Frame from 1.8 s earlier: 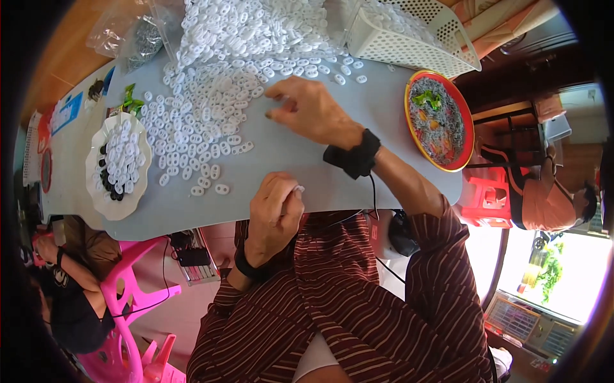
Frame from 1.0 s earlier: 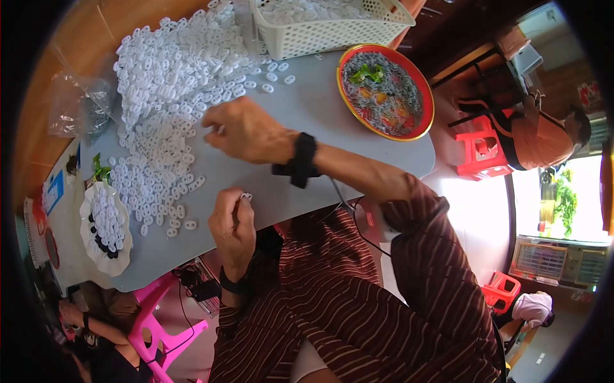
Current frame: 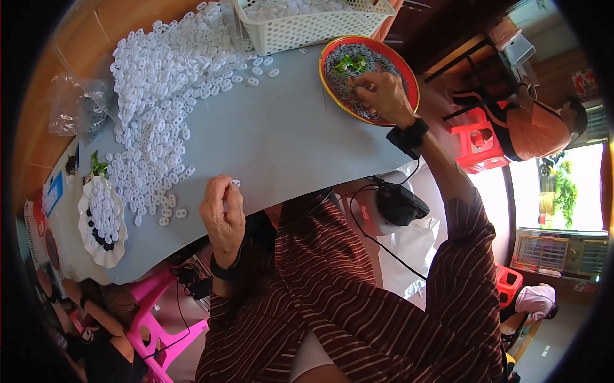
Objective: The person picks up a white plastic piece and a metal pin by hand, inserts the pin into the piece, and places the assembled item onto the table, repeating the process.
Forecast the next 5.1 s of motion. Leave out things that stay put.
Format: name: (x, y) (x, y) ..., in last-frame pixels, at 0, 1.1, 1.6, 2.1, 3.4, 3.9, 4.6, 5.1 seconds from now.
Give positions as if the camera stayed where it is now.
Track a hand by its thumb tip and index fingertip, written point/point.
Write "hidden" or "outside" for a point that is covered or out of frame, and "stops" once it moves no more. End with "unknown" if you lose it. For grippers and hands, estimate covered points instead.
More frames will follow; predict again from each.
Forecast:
small white plastic insert: (235, 183) (243, 182) (246, 182) hidden (237, 171) (235, 170) (239, 172) (234, 168)
bunch of small metal pins: (357, 86) (227, 128) stops
left hand: (230, 187)/(229, 182) (243, 188)/(239, 184) (246, 190)/(241, 184) unknown
right hand: (361, 91)/(356, 85) (251, 110)/(250, 110) (218, 144)/(214, 141) (208, 155)/(208, 153) (241, 157)/(233, 151) (239, 161)/(232, 155) (240, 163)/(238, 164) (237, 163)/(236, 163)

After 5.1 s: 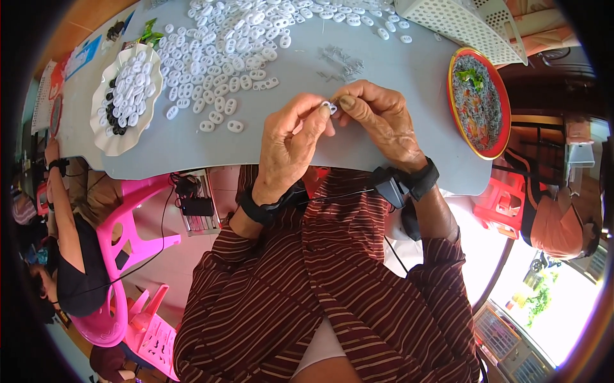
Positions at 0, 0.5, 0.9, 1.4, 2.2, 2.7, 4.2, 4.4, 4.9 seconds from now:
small white plastic insert: (329, 107) (317, 88) (265, 93) (287, 117) (299, 130) stops
white oval two-hole plastic shell: (235, 126) (235, 126) (234, 126) (235, 120) (283, 121) (291, 123) stops
left hand: (326, 111)/(329, 110) (318, 125)/(314, 126) (253, 141)/(249, 125) (238, 125)/(235, 111) (277, 114)/(289, 121) (287, 118)/(286, 129) stops
right hand: (338, 105)/(332, 103) (324, 91)/(320, 84) (268, 98)/(262, 91) (292, 121)/(286, 112) (302, 132)/(293, 113) (301, 135)/(289, 114) (298, 133)/(291, 112) (293, 138)/(289, 114) (293, 138)/(291, 114)

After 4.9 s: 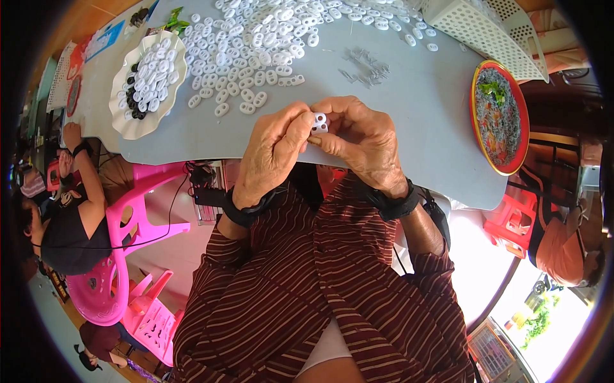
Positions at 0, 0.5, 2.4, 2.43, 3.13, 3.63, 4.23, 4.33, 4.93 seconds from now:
left hand: (312, 113)/(311, 123) (313, 118)/(308, 129) (307, 113)/(305, 129) stops

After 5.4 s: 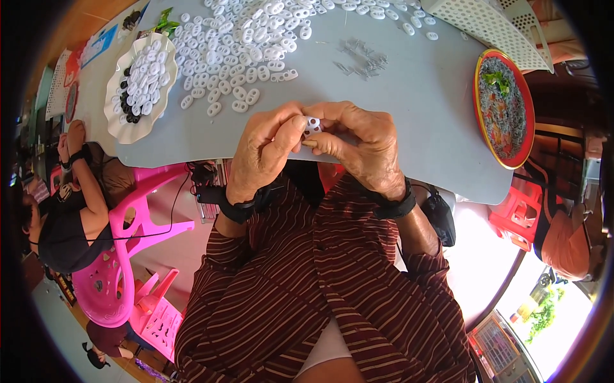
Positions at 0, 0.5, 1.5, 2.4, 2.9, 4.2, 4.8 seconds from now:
white oval two-hole plastic shell: (312, 124) (313, 124) (315, 127) (318, 120) (321, 113) hidden hidden
left hand: (300, 115)/(303, 127) (301, 115)/(303, 127) (304, 115)/(312, 126) (305, 111)/(307, 130) (310, 106)/(309, 124) (317, 125)/(309, 131) (319, 126)/(310, 132)
right hand: (307, 142)/(308, 112) (309, 138)/(313, 114) (307, 137)/(321, 122) (311, 129)/(323, 115) (318, 128)/(321, 105) (331, 20)/(324, 15) (339, 25)/(338, 23)

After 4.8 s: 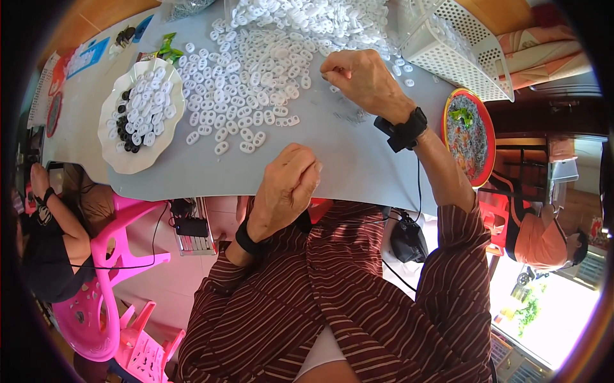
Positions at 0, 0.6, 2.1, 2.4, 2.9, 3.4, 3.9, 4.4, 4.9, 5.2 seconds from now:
small white plastic insert: hidden hidden (310, 129) (309, 135) (313, 139) (318, 144) stops
small metal pin: hidden hidden hidden hidden hidden hidden (325, 121) (318, 139) stops
left hand: (317, 166)/(308, 172) (317, 165)/(308, 171) (307, 135)/(309, 135) (308, 137)/(311, 132) (310, 142)/(313, 141) (314, 147)/(317, 150) (308, 145)/(310, 144) (310, 145)/(310, 146) (316, 143)/(312, 147) (316, 144)/(310, 150)
right hand: (331, 73)/(330, 71) (340, 83)/(343, 81) (318, 130)/(312, 120) (318, 133)/(314, 127) (344, 61)/(339, 58) (341, 56)/(343, 56) (331, 123)/(336, 122) (323, 141)/(317, 139) (327, 140)/(322, 124) (327, 144)/(324, 127)

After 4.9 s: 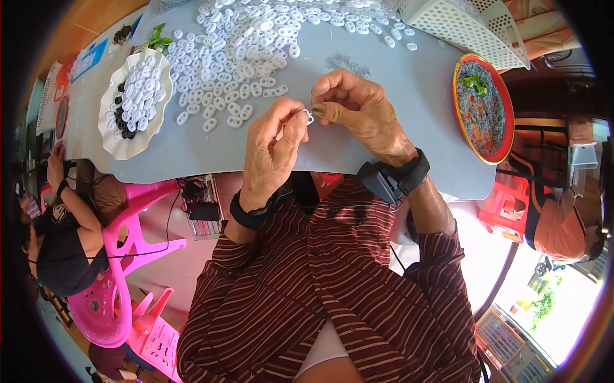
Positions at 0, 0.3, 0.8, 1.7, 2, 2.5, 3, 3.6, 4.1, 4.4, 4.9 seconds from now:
white oval two-hole plastic shell: (248, 112) (248, 112) (248, 112) (248, 112) (248, 112) (248, 112) (248, 112) (248, 112) (263, 111) (262, 111) (242, 130)
left hand: (306, 112)/(305, 118) (307, 113)/(303, 121) (310, 113)/(307, 120) (305, 111)/(307, 108) (304, 112)/(309, 109) (304, 119)/(306, 113) (246, 121)/(241, 102) (255, 120)/(250, 98) (263, 116)/(260, 100) (261, 115)/(260, 103) (241, 126)/(236, 110)
right hand: (320, 109)/(314, 92) (320, 113)/(317, 95) (317, 110)/(313, 107) (320, 97)/(317, 109) (318, 105)/(315, 110) (319, 107)/(317, 108) (322, 110)/(319, 106) (319, 112)/(317, 110) stops

